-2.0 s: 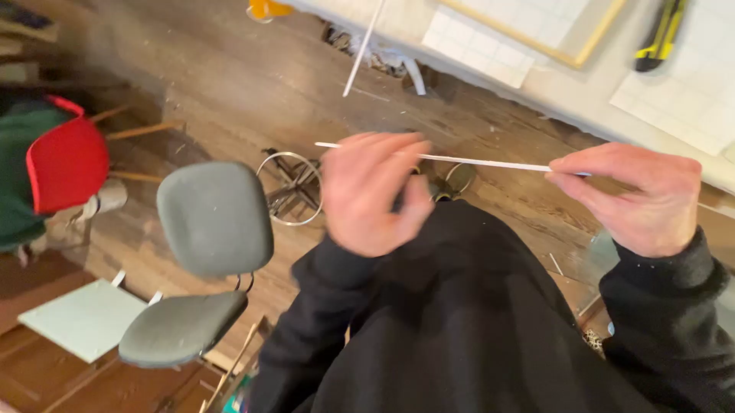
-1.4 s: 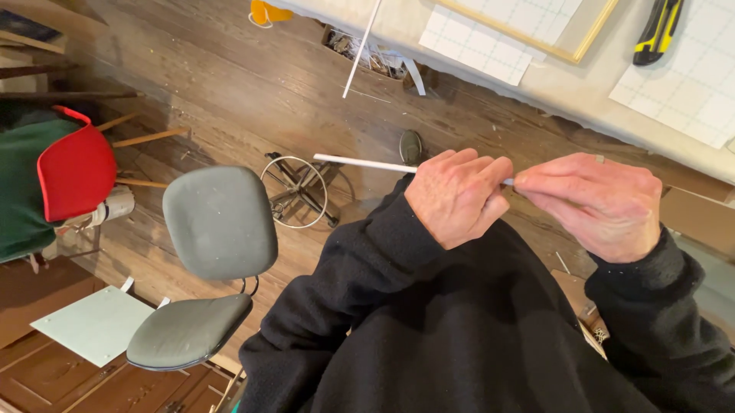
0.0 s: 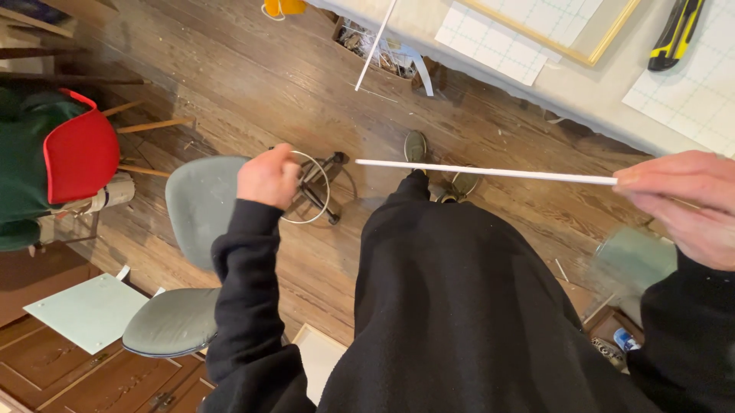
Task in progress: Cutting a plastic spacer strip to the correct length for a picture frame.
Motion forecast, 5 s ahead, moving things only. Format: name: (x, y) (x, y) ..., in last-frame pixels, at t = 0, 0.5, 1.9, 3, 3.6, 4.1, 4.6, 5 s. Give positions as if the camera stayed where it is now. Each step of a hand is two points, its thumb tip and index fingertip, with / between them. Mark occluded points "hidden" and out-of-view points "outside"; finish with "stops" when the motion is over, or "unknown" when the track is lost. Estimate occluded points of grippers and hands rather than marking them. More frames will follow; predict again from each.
thin white plastic spacer strip: (494, 172) (496, 163) (434, 141) (386, 88) (386, 96) (382, 131) (395, 171) (381, 194)
yellow and black utility knife: (679, 28) (679, 28) (679, 28) (679, 28) (679, 28) (679, 28) (639, 72) (554, 85)
left hand: (293, 164)/(291, 165) (401, 177)/(402, 150) (462, 163)/(467, 148) (410, 112)/(417, 98) (403, 112)/(412, 98) (396, 137)/(399, 125) (395, 174)/(391, 165) (377, 201)/(360, 195)
right hand: (625, 193)/(630, 180) (595, 163)/(593, 158) (494, 157)/(507, 140) (435, 125)/(440, 102) (450, 136)/(463, 118) (690, 51)/outside (635, 84)/(638, 77) (531, 110)/(542, 105)

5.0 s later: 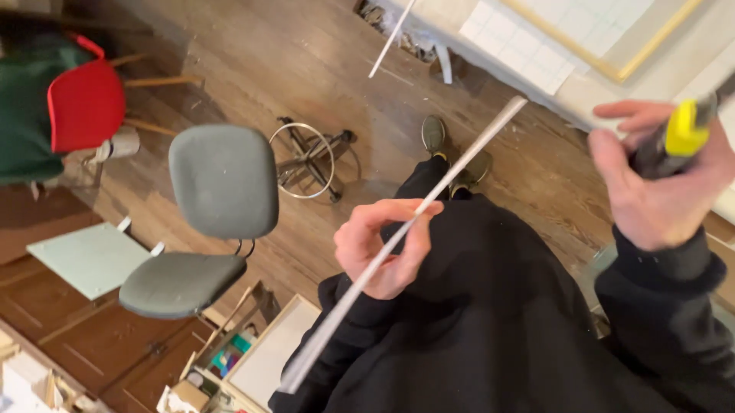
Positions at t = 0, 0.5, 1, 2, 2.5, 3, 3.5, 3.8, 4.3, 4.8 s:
thin white plastic spacer strip: (423, 208) (426, 208) (374, 202) (339, 192) (359, 196) (353, 201) (357, 196) (357, 191) stops
yellow and black utility knife: (672, 140) (436, 209) (323, 205) (273, 212) (268, 233) (249, 216) (229, 210) (229, 208) (226, 208) (237, 207)
left hand: (416, 214)/(401, 207) (401, 235)/(401, 220) (367, 227)/(360, 209) (323, 203)/(338, 179) (336, 220)/(352, 194) (333, 238)/(343, 209) (333, 241)/(341, 204) (336, 241)/(342, 203) (334, 243)/(341, 209) (336, 245)/(340, 209)
right hand: (593, 137)/(608, 135) (439, 193)/(463, 180) (392, 188)/(414, 174) (402, 204)/(407, 165) (401, 250)/(374, 194) (389, 233)/(367, 195) (368, 236)/(365, 200) (370, 231)/(369, 197) (366, 237)/(369, 201) (371, 232)/(371, 197)

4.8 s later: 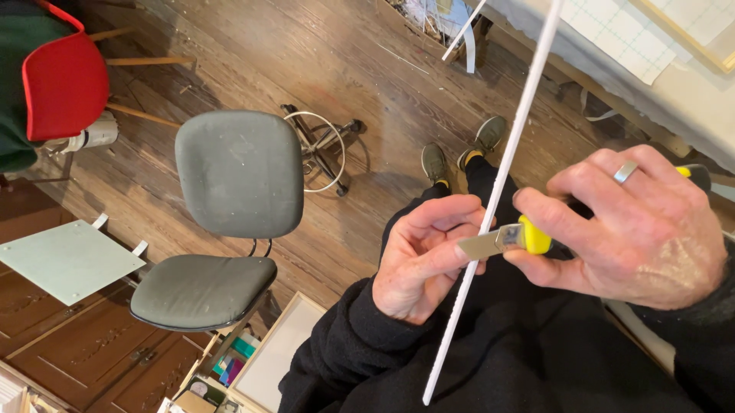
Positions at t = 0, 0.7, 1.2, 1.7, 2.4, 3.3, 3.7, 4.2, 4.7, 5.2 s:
thin white plastic spacer strip: (501, 180) (501, 182) (504, 182) (508, 181) (500, 182) (501, 180) (503, 178) (488, 173) (459, 149) (450, 157)
yellow and black utility knife: (577, 218) (582, 209) (594, 197) (588, 209) (591, 203) (599, 202) (614, 184) (602, 204) (538, 221) (546, 183)
left hand: (460, 248)/(467, 202) (461, 252)/(470, 204) (465, 254)/(475, 205) (463, 254)/(474, 211) (462, 258)/(471, 210) (462, 256)/(470, 209) (461, 256)/(469, 211) (459, 246)/(463, 198) (460, 214)/(446, 180) (449, 211)/(435, 174)
right hand: (514, 237)/(528, 192) (512, 235)/(534, 186) (520, 231)/(537, 179) (519, 229)/(537, 176) (518, 235)/(542, 177) (526, 238)/(545, 184) (532, 224)/(551, 169) (527, 217)/(533, 167) (473, 183)/(475, 166) (492, 185)/(500, 147)

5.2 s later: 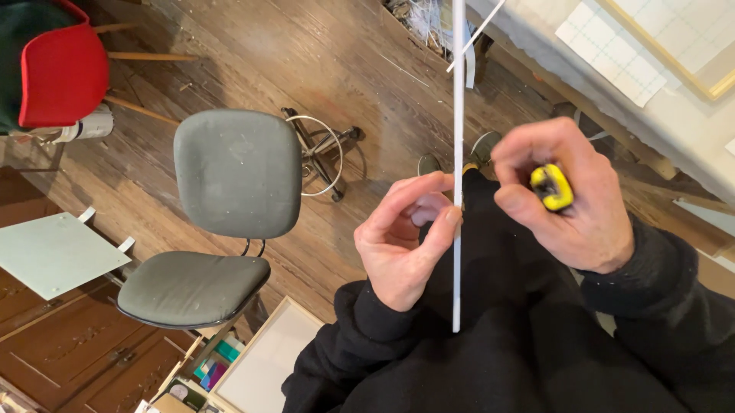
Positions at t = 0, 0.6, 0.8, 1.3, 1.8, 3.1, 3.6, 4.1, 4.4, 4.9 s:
thin white plastic spacer strip: (458, 161) (463, 155) (464, 151) (457, 155) (477, 155) (495, 167) (480, 175) (597, 140) (706, 125) outside
yellow and black utility knife: (551, 187) (549, 217) (544, 206) (531, 213) (566, 193) (552, 159) (556, 220) outside outside outside
left hand: (457, 214)/(444, 177) (457, 211)/(445, 172) (457, 211)/(444, 172) (454, 210)/(437, 169) (446, 208)/(453, 166) (454, 207)/(478, 184) (458, 200)/(475, 174) (551, 179)/(569, 161) (633, 157)/(650, 147) (722, 160)/outside
right hand: (498, 189)/(508, 153) (493, 188)/(487, 172) (494, 171)/(486, 145) (481, 184)/(473, 165) (539, 183)/(547, 154) (512, 136)/(518, 115) (551, 181)/(537, 178) outside outside outside

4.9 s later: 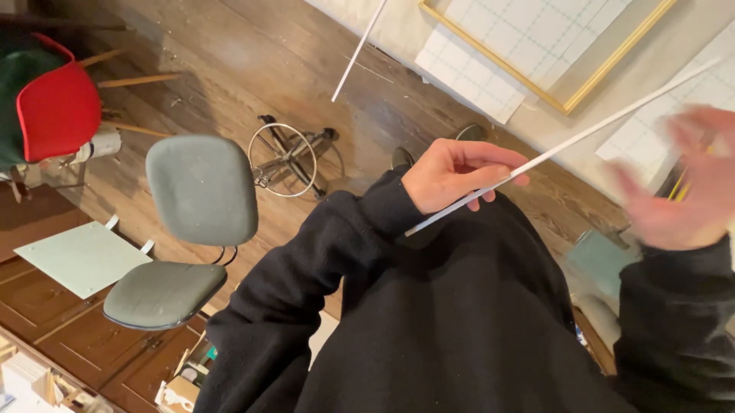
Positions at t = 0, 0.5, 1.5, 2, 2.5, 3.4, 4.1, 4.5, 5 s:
thin white plastic spacer strip: (551, 153) (548, 189) (493, 213) (452, 182) (505, 120) (519, 72) (516, 72) (515, 69) (517, 60)
left hand: (501, 175)/(524, 165) (440, 212)/(450, 226) (417, 217)/(430, 199) (371, 157)/(383, 145) (434, 74)/(442, 75) (457, 41)/(460, 43) (446, 54)/(443, 49) (440, 42)/(436, 36) (430, 18)/(441, 1)
right hand: (617, 171)/(658, 136) (564, 193)/(534, 175) (546, 215)/(540, 205) (509, 211)/(514, 189) (570, 169)/(575, 157) (588, 120)/(594, 114) (585, 114)/(590, 105) (579, 109)/(586, 101) (576, 110)/(582, 101)

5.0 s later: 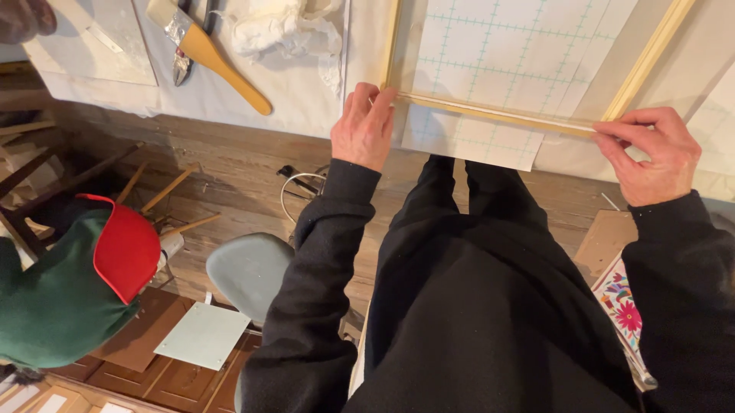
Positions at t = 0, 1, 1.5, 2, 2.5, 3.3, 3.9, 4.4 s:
yellow and black utility knife: outside outside outside outside outside outside (698, 230) (660, 248)
left hand: (389, 109)/(393, 93) (397, 101)/(400, 91) (452, 108)/(447, 104) (557, 122)/(567, 119) (568, 124)/(582, 123) (568, 121)/(587, 123) (563, 122)/(579, 123) (563, 123)/(581, 125)
right hand: (600, 136)/(604, 127) (609, 139)/(612, 133) (609, 136)/(614, 130) (610, 135)/(613, 122) (619, 139)/(632, 118) outside (730, 239)/(726, 217) (629, 228)/(670, 218)

